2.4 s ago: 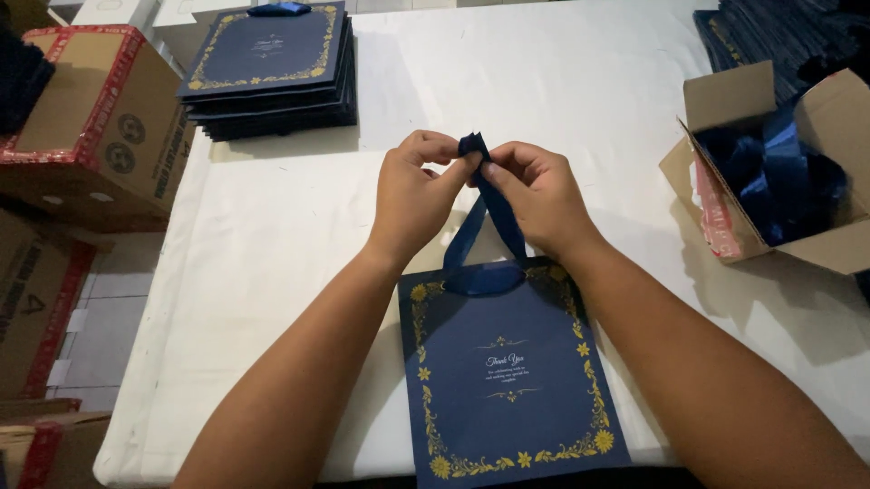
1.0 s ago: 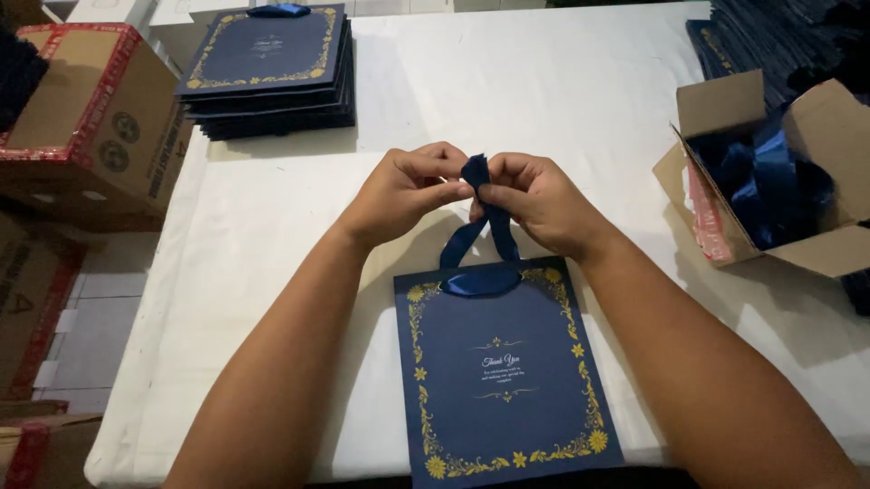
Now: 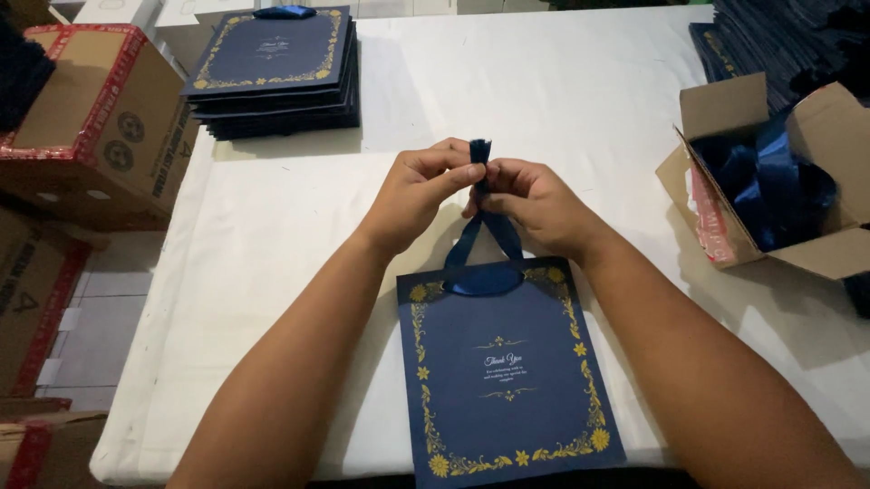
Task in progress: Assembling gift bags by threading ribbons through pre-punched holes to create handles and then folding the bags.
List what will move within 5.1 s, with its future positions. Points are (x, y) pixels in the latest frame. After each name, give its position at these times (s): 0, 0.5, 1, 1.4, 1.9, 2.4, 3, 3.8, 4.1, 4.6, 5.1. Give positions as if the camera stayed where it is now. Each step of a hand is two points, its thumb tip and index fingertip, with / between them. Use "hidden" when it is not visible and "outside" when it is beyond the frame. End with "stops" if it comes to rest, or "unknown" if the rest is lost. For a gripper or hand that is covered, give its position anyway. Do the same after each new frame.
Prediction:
navy gift bag with gold floral border: (506, 369) (497, 359) (486, 334) (490, 317) (500, 284) (498, 288) (477, 289) (485, 291) (482, 291) (483, 285) (488, 284)
navy satin ribbon: (483, 215) (475, 208) (458, 205) (466, 181) (479, 173) (470, 188) (458, 195) (465, 185) (470, 189) (469, 182) (481, 184)
left hand: (484, 171)/(492, 173) (462, 140)/(471, 142) (437, 128)/(450, 129) (451, 133)/(456, 135) (464, 166)/(445, 123) (457, 192)/(464, 127) (442, 198)/(453, 164) (464, 196)/(476, 105) (456, 191)/(477, 109) (461, 190)/(478, 118) (464, 181)/(462, 107)
right hand: (474, 203)/(468, 192) (470, 203)/(470, 187) (464, 200)/(453, 197) (483, 201)/(464, 209) (473, 175)/(481, 185) (466, 181)/(471, 196) (457, 202)/(462, 208) (477, 196)/(474, 200) (488, 197)/(473, 190) (478, 193)/(476, 193) (475, 178)/(473, 153)

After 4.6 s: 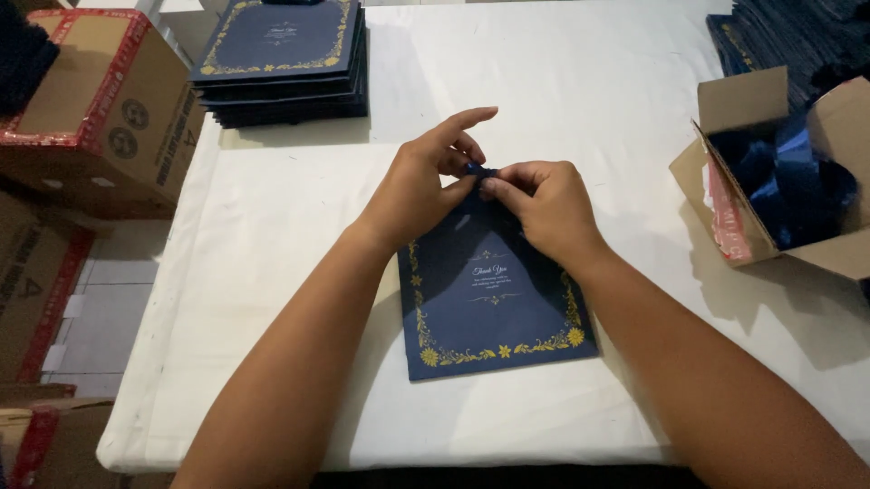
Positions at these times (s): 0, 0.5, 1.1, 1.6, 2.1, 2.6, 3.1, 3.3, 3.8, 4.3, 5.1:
navy gift bag with gold floral border: (492, 278) (498, 278) (501, 278) (497, 286) (504, 293) (510, 295) (515, 303) (515, 304) (521, 310) stops
navy satin ribbon: (480, 174) (493, 176) (495, 172) (482, 183) (485, 172) (487, 168) (491, 184) (497, 183) (494, 177) (485, 176) (504, 197)
left hand: (471, 182)/(491, 109) (476, 173)/(475, 97) (487, 166)/(489, 154) (477, 159)/(482, 159) (475, 150)/(481, 153) (476, 155)/(479, 156) (482, 152)/(489, 154) (484, 155)/(490, 154) (481, 146)/(488, 147) (473, 146)/(481, 149) (501, 184)/(507, 189)
right hand: (489, 185)/(486, 186) (486, 170)/(485, 144) (502, 165)/(498, 164) (490, 174)/(489, 165) (496, 177)/(485, 181) (498, 168)/(491, 186) (497, 163)/(488, 180) (503, 172)/(493, 183) (494, 165)/(482, 186) (491, 169)/(485, 194) (502, 157)/(509, 167)

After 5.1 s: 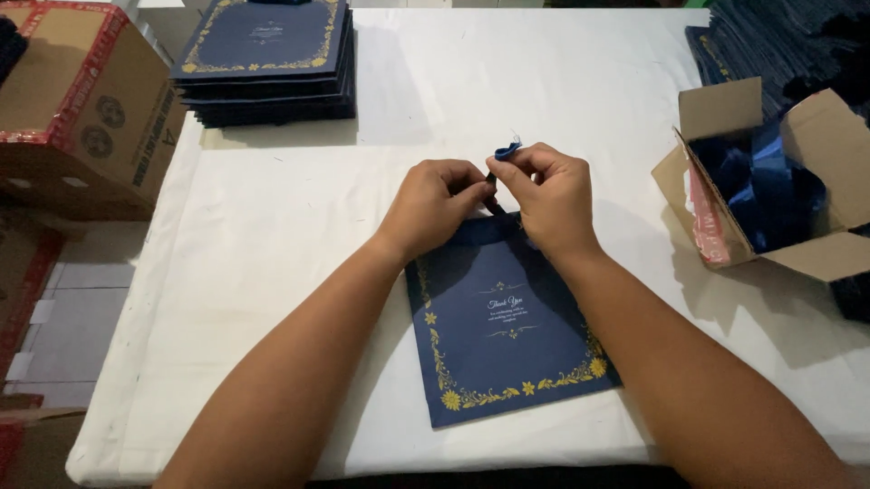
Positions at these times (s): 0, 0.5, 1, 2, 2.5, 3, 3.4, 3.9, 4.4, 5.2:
navy gift bag with gold floral border: (508, 311) (510, 313) (508, 312) (508, 312) (508, 312) (507, 310) (505, 308) (504, 311) (509, 299) (660, 435)
navy satin ribbon: (492, 201) (487, 190) (486, 197) (490, 206) (489, 209) (488, 210) (486, 210) (477, 189) (501, 168) outside
left hand: (488, 189)/(495, 193) (495, 194)/(487, 164) (481, 171)/(488, 163) (489, 184)/(496, 177) (490, 187)/(497, 178) (488, 184)/(495, 175) (488, 183)/(495, 175) (479, 166)/(481, 157) (466, 189)/(454, 202) outside
right hand: (489, 161)/(496, 172) (491, 163)/(499, 172) (494, 159)/(501, 137) (489, 177)/(495, 172) (495, 171)/(500, 170) (493, 181)/(497, 178) (497, 178)/(503, 179) (483, 205)/(494, 152) (516, 131)/(499, 138) (647, 421)/(671, 321)

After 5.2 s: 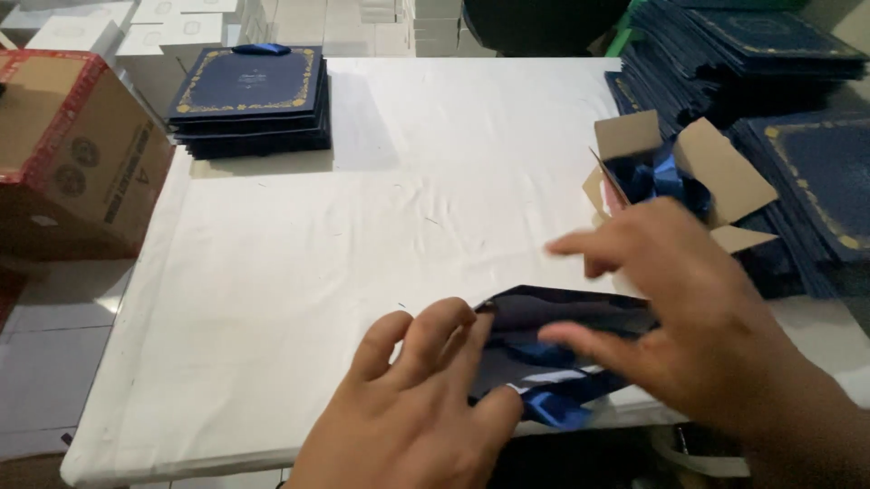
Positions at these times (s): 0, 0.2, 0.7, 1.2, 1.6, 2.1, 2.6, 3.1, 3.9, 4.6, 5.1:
navy gift bag with gold floral border: (564, 350) (546, 353) (541, 317) (550, 304) (530, 258) (486, 259) (464, 286) (454, 294) stops
navy satin ribbon: (551, 401) (538, 392) (522, 345) (539, 327) hidden hidden hidden hidden hidden hidden hidden
navy satin ribbon: hidden hidden hidden hidden hidden hidden hidden (680, 167) outside (480, 249) (571, 267)
left hand: (489, 421)/(479, 416) (476, 421)/(479, 414) (494, 365)/(465, 365) (496, 332)/(490, 320) (394, 259)/(411, 253) (295, 154)/(266, 146) (482, 274)/(478, 219) (473, 282)/(473, 225) (479, 288)/(484, 242) (431, 192)/(423, 208) (431, 207)/(432, 228)
right hand: (552, 338)/(560, 264) (607, 423)/(555, 353) (554, 389)/(545, 321) (593, 326)/(599, 306) (618, 375)/(623, 248) (520, 319)/(489, 284) (690, 190)/(696, 199) (684, 192)/(703, 188) outside/(784, 13) (546, 291)/(536, 285) (760, 333)/(766, 334)

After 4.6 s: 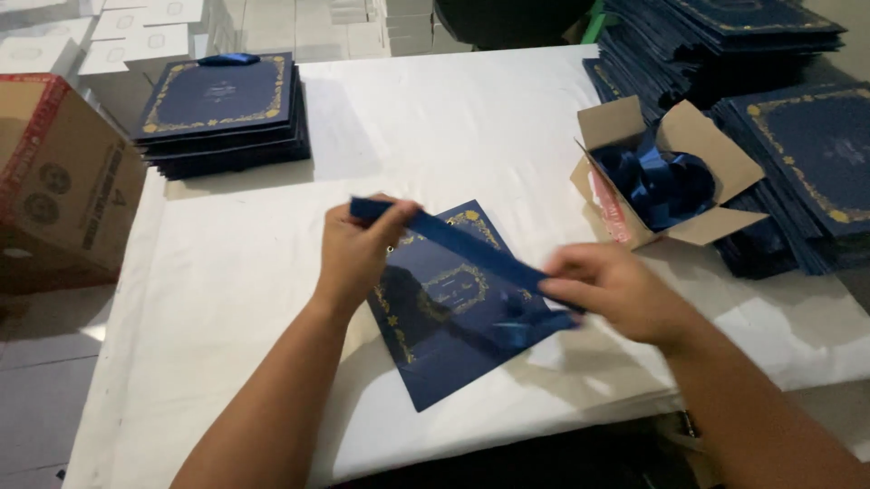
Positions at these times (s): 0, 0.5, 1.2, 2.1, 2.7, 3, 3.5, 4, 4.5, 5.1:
navy satin ribbon: (476, 253) (568, 262) (588, 285) (582, 289) (629, 299) (622, 299) (616, 295) (618, 296) (619, 298) (640, 302)
left hand: (421, 198)/(414, 215) (423, 213)/(425, 235) (441, 218)/(437, 232) (459, 234)/(456, 219) (433, 207)/(432, 193) (441, 215)/(446, 204) (443, 223)/(445, 215) (444, 229)/(446, 221) (439, 231)/(446, 229) (444, 245)/(450, 237)
right hand: (546, 290)/(536, 284) (760, 312)/(765, 313) (439, 219)/(433, 191) (460, 236)/(436, 204) (484, 186)/(481, 197) (471, 204)/(464, 212) (457, 217)/(450, 224) (455, 220)/(448, 220) (458, 229)/(446, 230) (457, 223)/(453, 241)

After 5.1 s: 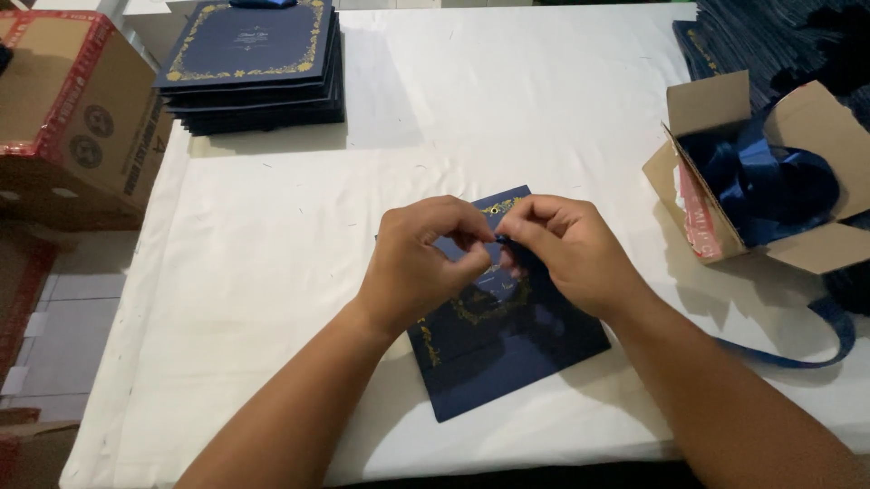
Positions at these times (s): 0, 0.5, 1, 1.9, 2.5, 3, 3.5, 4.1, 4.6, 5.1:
navy gift bag with gold floral border: (492, 302) (492, 302) (492, 302) (492, 300) (495, 337) (510, 341) (516, 348) stops
navy satin ribbon: (734, 349) (734, 355) (735, 356) (747, 353) (690, 332) (721, 347) (733, 352) (728, 351) (716, 346) (719, 349)
left hand: (486, 244)/(496, 237) (480, 239)/(491, 232) (484, 232)/(489, 238) (473, 208)/(460, 196) (461, 246)/(464, 242) (477, 251)/(479, 242) (492, 260)/(484, 248) (488, 257)/(479, 248) (487, 254)/(476, 247) (494, 256)/(481, 232)
right hand: (505, 219)/(497, 239) (500, 230)/(500, 238) (501, 231)/(497, 232) (509, 211)/(515, 212) (495, 239)/(504, 242) (500, 236)/(508, 237) (501, 241)/(511, 243) (495, 251)/(503, 252) stops

